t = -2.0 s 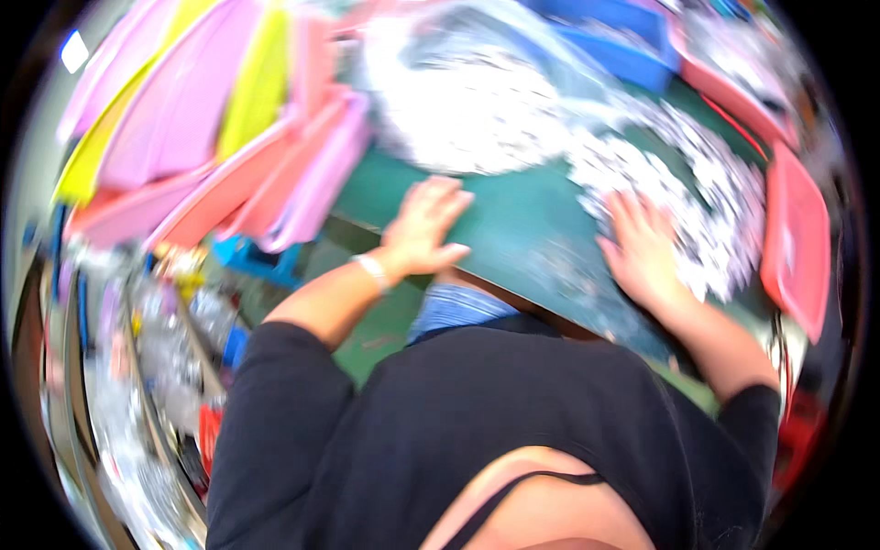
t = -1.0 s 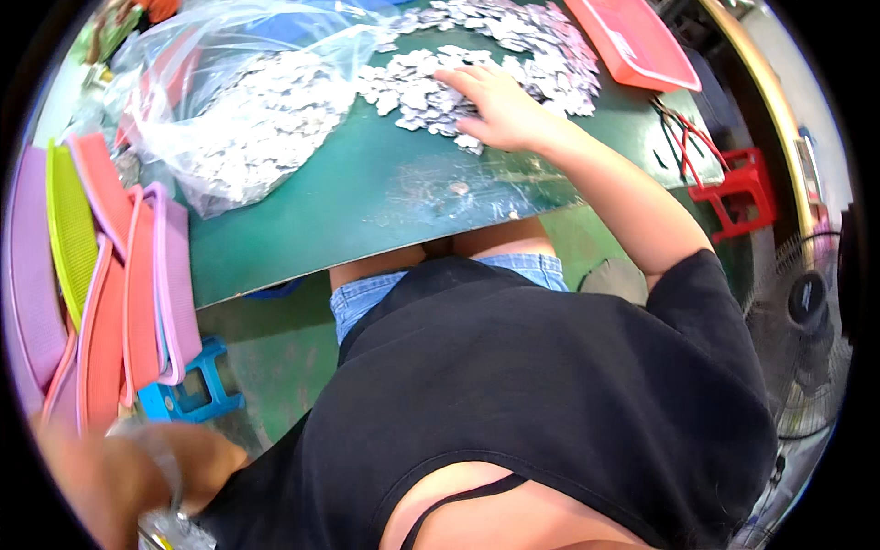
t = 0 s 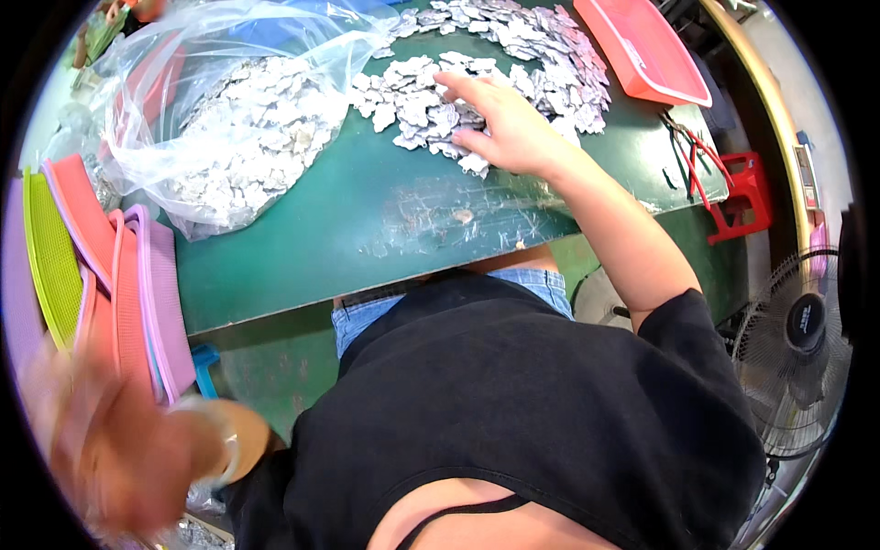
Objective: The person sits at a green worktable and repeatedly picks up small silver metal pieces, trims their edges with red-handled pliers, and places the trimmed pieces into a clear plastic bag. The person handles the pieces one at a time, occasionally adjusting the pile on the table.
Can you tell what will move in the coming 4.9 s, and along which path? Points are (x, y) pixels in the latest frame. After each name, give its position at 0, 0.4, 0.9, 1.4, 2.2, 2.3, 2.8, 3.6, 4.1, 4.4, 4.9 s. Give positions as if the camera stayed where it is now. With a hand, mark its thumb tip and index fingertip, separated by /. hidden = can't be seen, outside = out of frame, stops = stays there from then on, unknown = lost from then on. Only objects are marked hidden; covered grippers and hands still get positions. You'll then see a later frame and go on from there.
handful of silver metal pieces: hidden hidden (429, 150) (405, 159) (392, 167) (393, 163) (385, 162) (378, 173) (401, 172) (394, 169) (378, 174)
right hand: (477, 132)/(455, 78) (473, 131)/(447, 88) (447, 139)/(431, 96) (433, 124)/(420, 90) (441, 103)/(429, 64) (434, 105)/(422, 69) (443, 100)/(417, 64) (450, 103)/(419, 65) (439, 115)/(427, 66) (440, 108)/(419, 69) (426, 111)/(399, 76)

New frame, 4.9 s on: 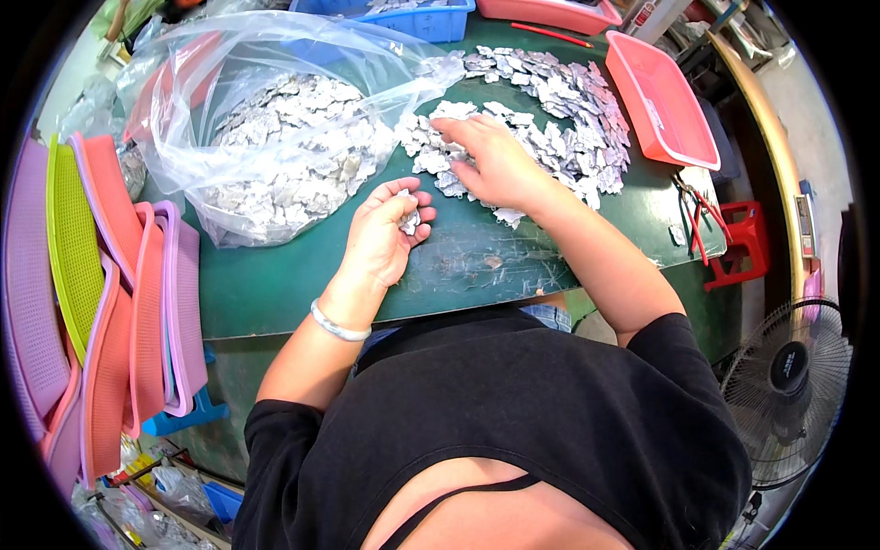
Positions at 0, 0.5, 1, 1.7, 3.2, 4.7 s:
handful of silver metal pieces: (408, 216) (415, 214) (406, 214) (426, 226) (423, 222) (414, 227)
left hand: (413, 198)/(413, 183) (418, 180)/(419, 176) (406, 190)/(407, 179) (441, 198)/(441, 190) (402, 187)/(441, 191) (415, 197)/(420, 197)
right hand: (457, 159)/(437, 123) (444, 178)/(430, 136) (459, 183)/(433, 140) (477, 187)/(476, 129) (458, 191)/(441, 158) (467, 191)/(455, 148)

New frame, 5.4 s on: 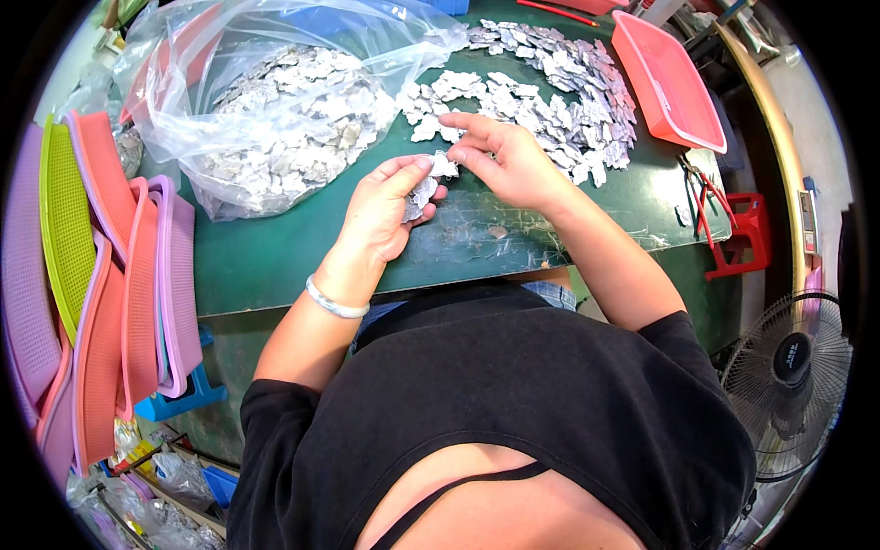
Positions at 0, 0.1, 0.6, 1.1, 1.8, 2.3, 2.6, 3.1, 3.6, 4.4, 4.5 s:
handful of silver metal pieces: (421, 194) (416, 195) (401, 198) (416, 202) (236, 78) (293, 118) (270, 101) hidden hidden hidden hidden
handful of silver metal pieces: hidden hidden hidden hidden hidden hidden hidden hidden (477, 181) (452, 196) (454, 197)
left hand: (421, 161)/(426, 160) (417, 160)/(422, 162) (401, 158)/(408, 162) (425, 163)/(426, 167) (234, 29)/(240, 28) (292, 71)/(298, 72) (272, 55)/(273, 57) (400, 107)/(399, 92) (475, 180)/(468, 184) (457, 187)/(459, 183) (461, 187)/(461, 183)
right hand: (462, 167)/(445, 129) (461, 168)/(444, 126) (467, 152)/(457, 114) (476, 142)/(460, 111) (493, 150)/(482, 110) (495, 146)/(483, 111) (499, 140)/(488, 111) (508, 137)/(497, 110) (504, 167)/(490, 133) (517, 153)/(507, 119) (518, 155)/(510, 124)

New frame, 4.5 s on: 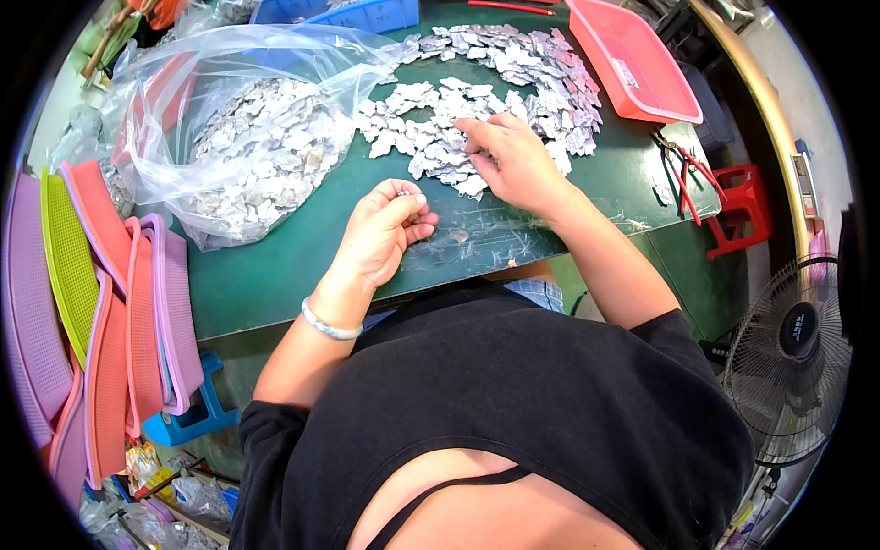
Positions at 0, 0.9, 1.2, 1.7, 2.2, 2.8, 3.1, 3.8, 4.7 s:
handful of silver metal pieces: (414, 206) (424, 207) (401, 197) (410, 212) (429, 195) (424, 215) (423, 210) stops
left hand: (419, 196)/(419, 192) (432, 180)/(435, 175) (403, 181)/(409, 175) (417, 185)/(424, 178) (439, 194)/(441, 170) (432, 195)/(438, 177) (429, 191)/(437, 177) (431, 179)/(433, 172) (426, 181)/(428, 173)
right hand: (475, 157)/(462, 128) (466, 159)/(457, 124) (464, 181)/(442, 147) (464, 175)/(447, 134) (488, 166)/(472, 121) (485, 168)/(473, 115) (479, 166)/(467, 117) (466, 163)/(450, 124) (479, 172)/(452, 136)

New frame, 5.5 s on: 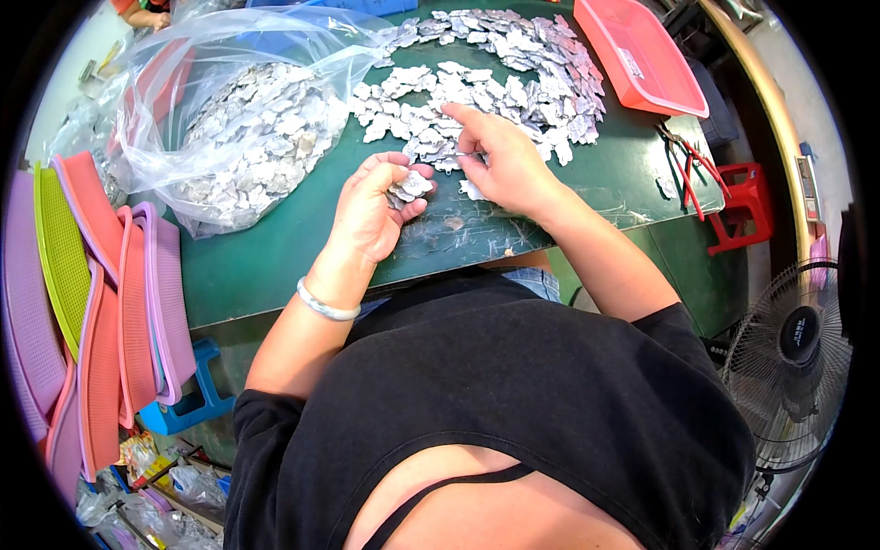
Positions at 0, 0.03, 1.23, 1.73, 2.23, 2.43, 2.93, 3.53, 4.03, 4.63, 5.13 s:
handful of silver metal pieces: (408, 188) (410, 188) (431, 215) (430, 200) (433, 202) (429, 200) (428, 199) (432, 207) (200, 65) hidden hidden
small silver metal piece: hidden hidden hidden hidden hidden hidden hidden hidden (497, 156) (517, 205) (496, 181)
left hand: (401, 162)/(410, 163) (402, 162)/(411, 162) (441, 180)/(452, 176) (439, 189)/(444, 166) (440, 168)/(450, 156) (436, 169)/(442, 154) (433, 177)/(440, 157) (448, 180)/(443, 149) (228, 49)/(218, 30) (525, 212)/(523, 204) (500, 173)/(510, 175)
right hand: (465, 159)/(447, 111) (465, 158)/(448, 110) (483, 184)/(467, 127) (485, 151)/(483, 96) (470, 172)/(456, 118) (495, 156)/(484, 107) (501, 145)/(488, 94) (468, 173)/(460, 127) (516, 148)/(514, 102) (583, 182)/(594, 138) (673, 176)/(692, 136)

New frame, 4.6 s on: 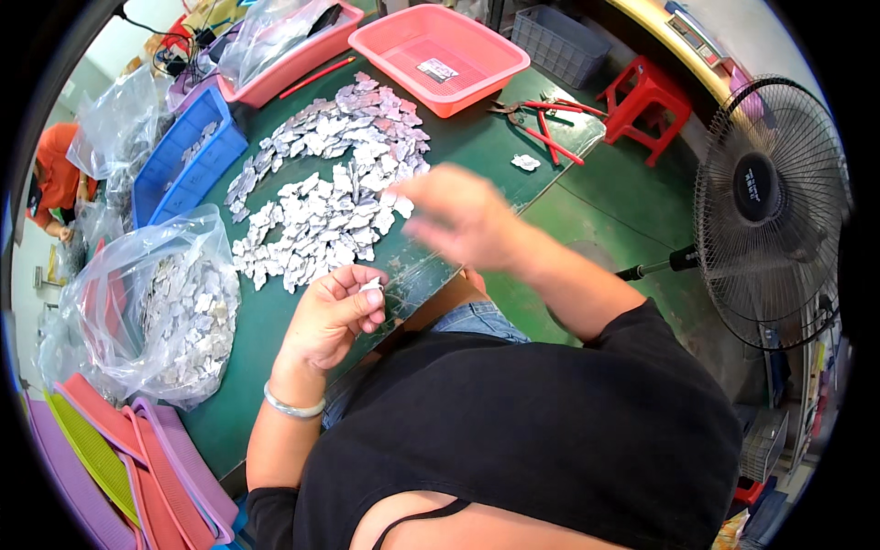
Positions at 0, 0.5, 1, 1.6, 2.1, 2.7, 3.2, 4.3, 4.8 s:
red-handled long-nose pliers: (533, 118) (533, 118) (511, 169) (383, 274) (385, 280) (373, 273) (397, 231) (525, 127) (539, 124)
small silver metal piece: (371, 286) (348, 275) (349, 257) (334, 269) (334, 274) (328, 262) (329, 259) (335, 279) (333, 295)
left hand: (378, 289)/(379, 280) (348, 267)/(358, 262) (348, 259)/(355, 244) (327, 265)/(338, 264) (330, 268)/(340, 271) (329, 257)/(338, 266) (325, 255)/(334, 246) (328, 260)/(327, 262) (328, 280)/(331, 277)
right hand: (417, 229)/(392, 192) (538, 140)/(533, 90) (532, 197)/(513, 155) (413, 301)/(388, 257) (411, 300)/(392, 268) (411, 289)/(392, 266) (422, 256)/(411, 226) (537, 149)/(526, 110) (502, 184)/(478, 166)

